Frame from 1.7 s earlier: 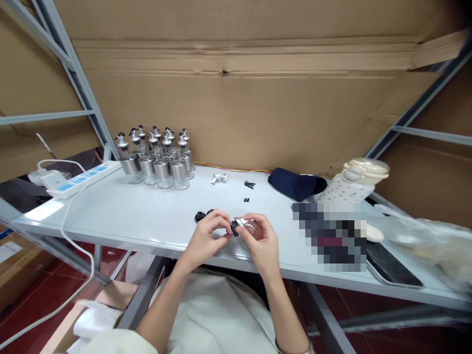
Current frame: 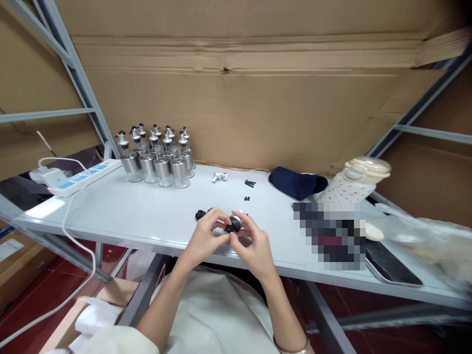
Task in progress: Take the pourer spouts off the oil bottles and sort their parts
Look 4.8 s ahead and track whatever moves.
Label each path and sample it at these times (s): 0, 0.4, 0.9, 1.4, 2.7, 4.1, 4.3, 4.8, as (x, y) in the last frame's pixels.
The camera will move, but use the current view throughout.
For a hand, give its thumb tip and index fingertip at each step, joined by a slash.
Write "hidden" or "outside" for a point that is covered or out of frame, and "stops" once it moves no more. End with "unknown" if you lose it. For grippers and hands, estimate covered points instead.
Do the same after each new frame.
black round stopper: (233, 225) (239, 222) (238, 225) (235, 228) (233, 231) (231, 235) (231, 236) (231, 226)
left hand: (230, 233)/(231, 229) (234, 229)/(233, 213) (235, 233)/(237, 220) (233, 233)/(230, 225) (232, 238)/(227, 229) (232, 240)/(227, 234) (229, 241)/(226, 235) (231, 227)/(230, 223)
right hand: (231, 235)/(232, 215) (238, 226)/(240, 215) (236, 231)/(241, 218) (235, 233)/(231, 222) (233, 239)/(229, 227) (232, 241)/(236, 236) (231, 242)/(236, 238) (232, 226)/(232, 226)

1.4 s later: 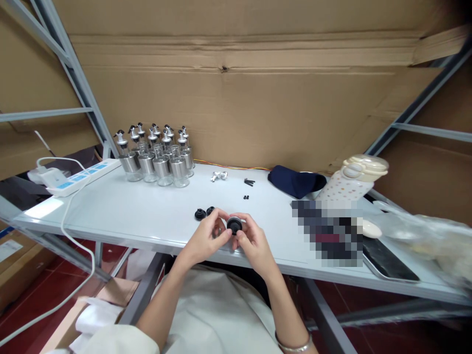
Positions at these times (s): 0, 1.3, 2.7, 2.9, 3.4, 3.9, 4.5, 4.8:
left hand: (232, 231)/(230, 223) (231, 236)/(226, 228) (232, 239)/(227, 232) (228, 240)/(226, 234) (230, 225)/(229, 221) (228, 223)/(229, 217) (231, 229)/(234, 211) (229, 230)/(230, 215)
right hand: (235, 231)/(231, 220) (233, 237)/(229, 225) (232, 239)/(235, 234) (231, 240)/(235, 236) (232, 225)/(232, 225) (228, 227)/(236, 223) (232, 225)/(236, 223) (233, 225)/(233, 221)

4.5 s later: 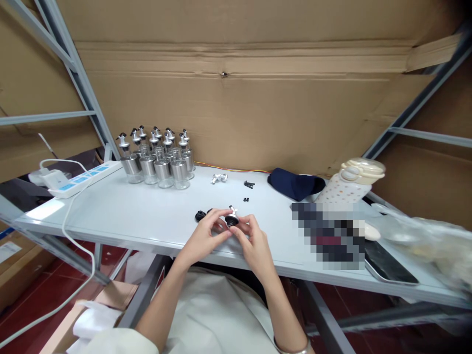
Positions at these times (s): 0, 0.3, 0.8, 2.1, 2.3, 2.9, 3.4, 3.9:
silver pourer spout: (232, 213) (229, 214) (228, 217) (231, 221) (230, 218) (228, 216) (231, 221) (235, 227)
black round stopper: (232, 222) (229, 223) (228, 225) (230, 231) (230, 229) (227, 227) (231, 231) (233, 237)
small black lever: (249, 186) (249, 186) (249, 186) (250, 185) (247, 203) (242, 254) (241, 230) (247, 221)
left hand: (231, 231)/(234, 213) (229, 231)/(230, 217) (230, 233)/(232, 219) (231, 238)/(228, 211) (231, 237)/(227, 210) (229, 234)/(225, 210) (231, 239)/(229, 211) (233, 246)/(234, 218)
right hand: (233, 227)/(236, 225) (233, 227)/(233, 223) (236, 226)/(231, 224) (258, 189)/(255, 190) (256, 204)/(252, 205) (232, 236)/(239, 231) (241, 230)/(243, 230) (248, 221)/(246, 224)

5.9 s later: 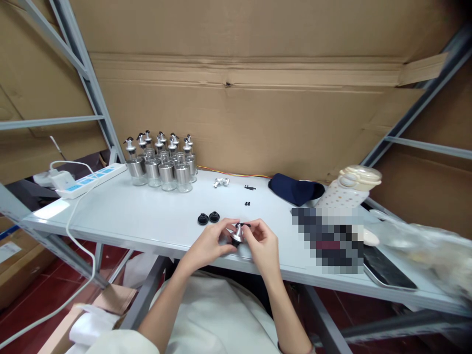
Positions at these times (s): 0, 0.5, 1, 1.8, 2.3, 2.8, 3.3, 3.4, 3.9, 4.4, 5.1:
left hand: (235, 249)/(241, 224) (236, 253)/(244, 226) (237, 250)/(239, 219) (237, 249)/(236, 214) (237, 248)/(235, 214) (237, 250)/(237, 216) (238, 249)/(235, 213) (239, 252)/(235, 212) (237, 249)/(235, 215) stops
right hand: (243, 225)/(244, 229) (248, 222)/(252, 219) (247, 224)/(247, 223) (245, 226)/(244, 221) stops

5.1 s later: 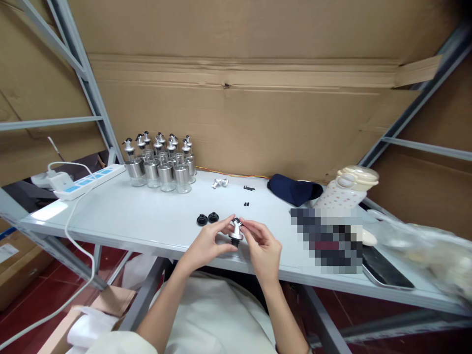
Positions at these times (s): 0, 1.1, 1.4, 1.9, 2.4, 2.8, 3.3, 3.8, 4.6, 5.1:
silver pourer spout: (237, 230) (236, 227) (238, 228) (234, 224) (235, 225) (233, 221) (228, 220) (237, 217) (246, 215) (266, 215)
black round stopper: (235, 241) (235, 238) (235, 240) (234, 234) (234, 236) (232, 232) (229, 230) (236, 227) (244, 225) (263, 224)
small black lever: (237, 220) (237, 217) (238, 218) (234, 215) (235, 217) (231, 213) (225, 212) (237, 210) (248, 207) (270, 208)
glass oil bottle with steel sleeve: (182, 176) (182, 176) (182, 176) (182, 176) (182, 176) (182, 176) (182, 176) (182, 176) (211, 187) (240, 214)
left hand: (236, 248)/(237, 215) (236, 247)/(234, 216) (236, 247)/(235, 216) (235, 241)/(232, 213) (234, 245)/(234, 216) (232, 238)/(229, 212) (229, 236)/(226, 222) (214, 213)/(214, 196) (214, 174)/(216, 166) (246, 203)/(247, 189)
right hand: (243, 229)/(242, 224) (243, 227)/(243, 221) (245, 227)/(245, 221) (232, 237)/(245, 214) (235, 234)/(247, 221) (230, 236)/(242, 215) (230, 236)/(227, 219) (237, 232)/(234, 222) (244, 230)/(242, 219) (260, 227)/(263, 215)

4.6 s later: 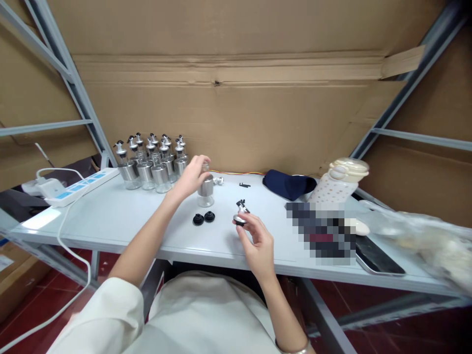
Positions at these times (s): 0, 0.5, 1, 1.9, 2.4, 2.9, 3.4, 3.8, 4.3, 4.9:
silver pourer spout: (240, 212) (260, 212) (250, 179) (235, 188) (236, 192) (236, 195) (155, 188) (122, 166) (134, 157) (135, 155)
black round stopper: (239, 222) (258, 220) (246, 189) (234, 200) (234, 204) (234, 205) (157, 198) (125, 174) (135, 163) (136, 162)
small black lever: (243, 205) (264, 204) (254, 167) (237, 178) (239, 183) (238, 185) (154, 178) (120, 159) (132, 150) (133, 148)
glass oil bottle with steel sleeve: (205, 187) (233, 212) (230, 231) (228, 234) (228, 235) (228, 238) (162, 224) (134, 195) (137, 182) (140, 179)
left hand: (208, 173)/(210, 165) (240, 200)/(240, 186) (244, 213)/(236, 196) (244, 213)/(228, 192) (243, 214)/(229, 195) (242, 216)/(229, 198) (167, 202)/(149, 191) (133, 181)/(118, 166) (138, 169)/(130, 154) (141, 169)/(133, 152)
right hand: (240, 227)/(237, 217) (255, 224)/(258, 211) (241, 207)/(249, 178) (229, 206)/(230, 194) (230, 206)/(231, 200) (233, 212)/(233, 200) (250, 218)/(255, 205) (231, 226)/(230, 216) stops

